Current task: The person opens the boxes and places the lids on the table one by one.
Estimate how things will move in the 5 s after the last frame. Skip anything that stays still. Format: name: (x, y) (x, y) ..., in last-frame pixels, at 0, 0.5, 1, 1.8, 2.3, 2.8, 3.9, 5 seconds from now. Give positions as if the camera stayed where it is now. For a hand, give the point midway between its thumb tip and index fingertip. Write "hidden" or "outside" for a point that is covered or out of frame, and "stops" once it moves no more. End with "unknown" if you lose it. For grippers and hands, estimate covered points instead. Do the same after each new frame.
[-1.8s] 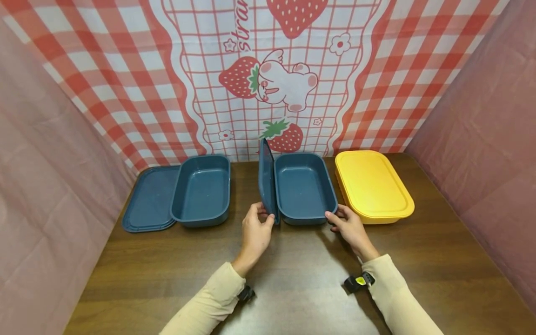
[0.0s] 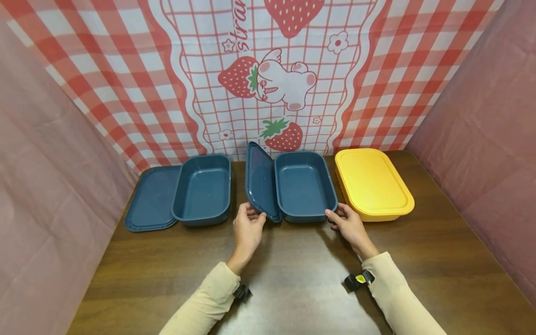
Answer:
blue plastic lid: (261, 181) (260, 182) (255, 184) (254, 186) (254, 186) (256, 186) (256, 188) (255, 190)
left hand: (265, 209) (258, 205) (254, 211) (254, 217) (255, 216) (257, 216) (257, 217) (260, 220)

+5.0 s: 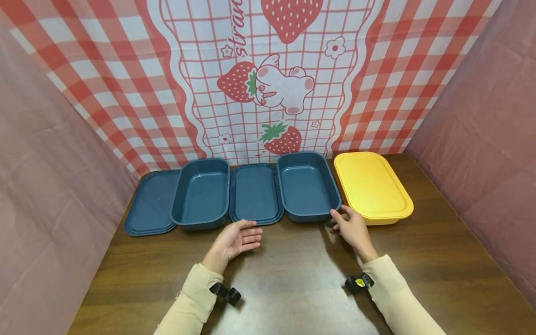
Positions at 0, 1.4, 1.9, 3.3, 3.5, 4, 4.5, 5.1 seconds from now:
left hand: (259, 223) (278, 206) (285, 202) (311, 205) (315, 204) (325, 203) (332, 201) (343, 204)
right hand: (339, 207) (339, 214) (340, 213) (350, 201) (354, 199) (361, 194) (374, 190) (388, 189)

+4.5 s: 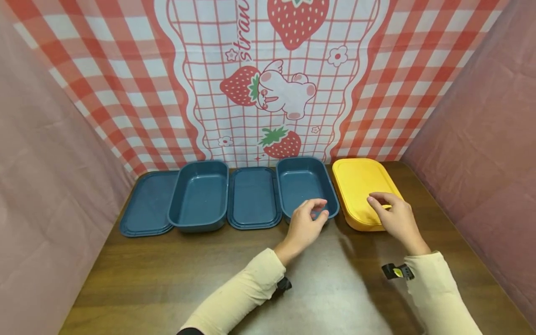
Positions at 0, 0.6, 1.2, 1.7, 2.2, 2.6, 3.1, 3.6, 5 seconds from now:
left hand: (332, 206) (342, 209) (350, 219) (349, 219) (353, 221) (352, 219) (356, 218) stops
right hand: (373, 196) (386, 195) (398, 196) (408, 197) (411, 199) (408, 204) (403, 208) stops

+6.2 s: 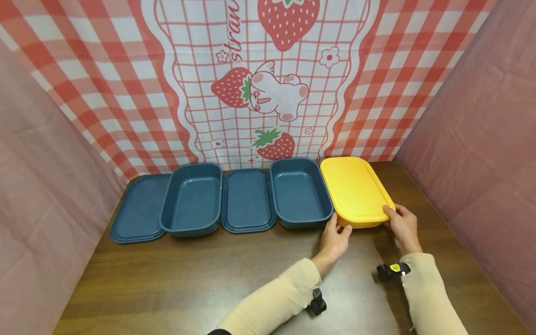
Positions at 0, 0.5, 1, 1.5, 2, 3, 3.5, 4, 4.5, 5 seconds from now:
right hand: (389, 204) (389, 204) (391, 203) (397, 201) (392, 200) (369, 212) (362, 221) stops

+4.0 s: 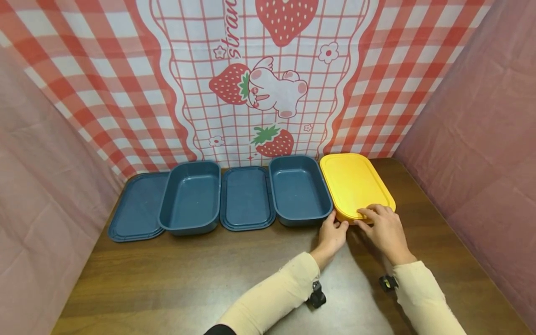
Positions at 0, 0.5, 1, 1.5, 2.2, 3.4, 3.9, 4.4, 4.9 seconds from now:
yellow plastic lid: (356, 186) (356, 185) (357, 185) (357, 184) (359, 183) (370, 171) (376, 167) (387, 172) (400, 171)
right hand: (361, 216) (361, 216) (363, 215) (364, 214) (369, 214) (389, 201) (399, 199) (415, 196) (431, 194)

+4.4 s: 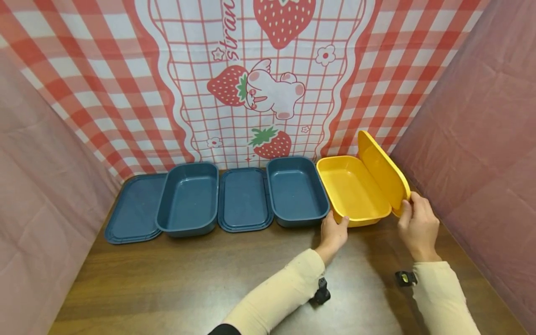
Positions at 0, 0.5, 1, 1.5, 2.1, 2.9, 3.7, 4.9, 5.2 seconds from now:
yellow plastic lid: (384, 173) (396, 172) (402, 170) (405, 171) (405, 175) (404, 182) (404, 189) (402, 193) (401, 193)
right hand: (411, 196) (427, 194) (432, 190) (436, 192) (436, 195) (432, 203) (429, 213) (427, 219) (426, 220)

